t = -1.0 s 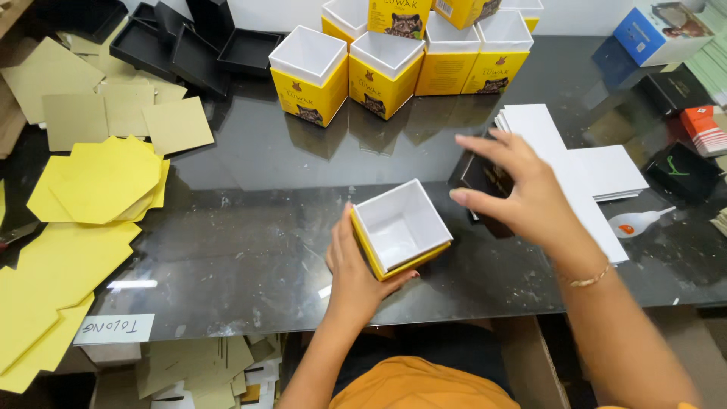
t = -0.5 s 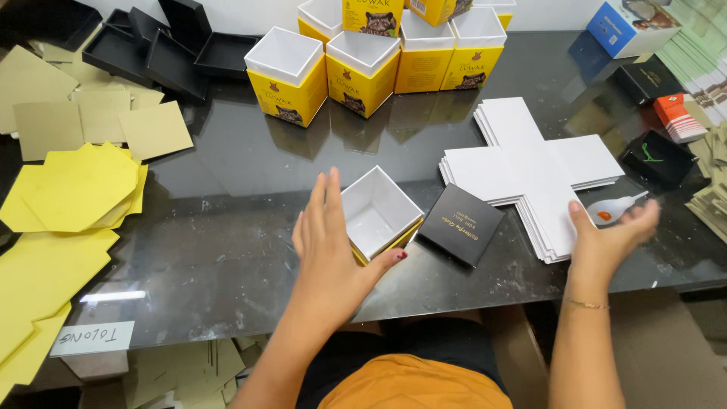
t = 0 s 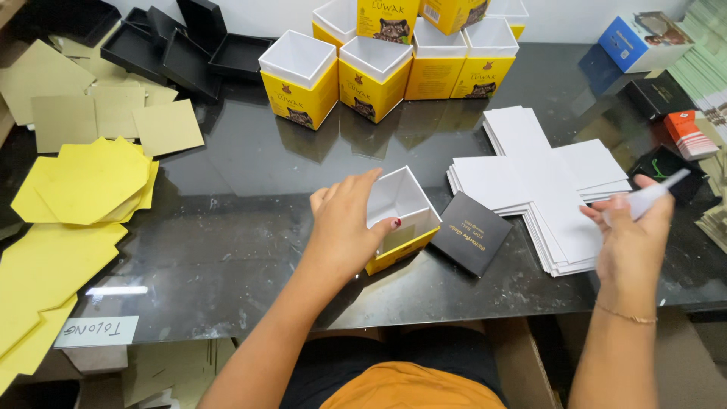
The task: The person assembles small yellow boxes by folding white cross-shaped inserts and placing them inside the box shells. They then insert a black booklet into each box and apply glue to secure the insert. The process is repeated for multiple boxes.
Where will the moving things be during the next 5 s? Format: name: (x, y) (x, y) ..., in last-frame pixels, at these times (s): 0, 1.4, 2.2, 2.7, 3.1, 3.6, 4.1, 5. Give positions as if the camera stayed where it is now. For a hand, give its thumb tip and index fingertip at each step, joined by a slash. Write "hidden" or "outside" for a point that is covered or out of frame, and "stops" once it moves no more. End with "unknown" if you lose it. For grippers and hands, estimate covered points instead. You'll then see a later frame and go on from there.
yellow box with white insert: (398, 222) (388, 201) (404, 214) (375, 201) (374, 204) (362, 201) (367, 201) (367, 191)
small white glue bottle: (638, 202) (423, 194) (534, 202) (516, 205) (440, 181) (438, 173) (436, 165) (625, 224)
left hand: (398, 222)/(378, 170) (392, 244)/(392, 208) (361, 230)/(372, 232) (391, 238)/(351, 149) (375, 211)/(360, 147) (376, 252)/(357, 193) (360, 250)/(358, 232) (373, 237)/(388, 224)
right hand: (623, 196)/(635, 183) (438, 200)/(432, 201) (545, 219)/(539, 204) (526, 226)/(519, 209) (454, 208)/(447, 193) (408, 195)/(388, 200) (460, 191)/(453, 177) (609, 231)/(625, 221)

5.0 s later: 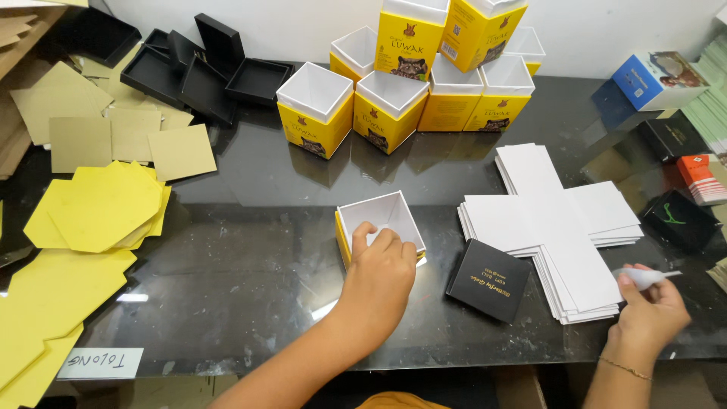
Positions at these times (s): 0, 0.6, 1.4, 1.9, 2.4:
yellow box with white insert: (381, 231) (388, 235) (372, 227) (369, 223) (413, 142)
left hand: (385, 278)/(400, 266) (389, 292)/(377, 251) (350, 277)/(360, 282) (384, 288)/(377, 258) (362, 298)/(350, 265)
right hand: (622, 275)/(639, 266) (641, 280)/(693, 280) (398, 265)/(406, 267) (395, 255)/(398, 257) (432, 159)/(424, 146)

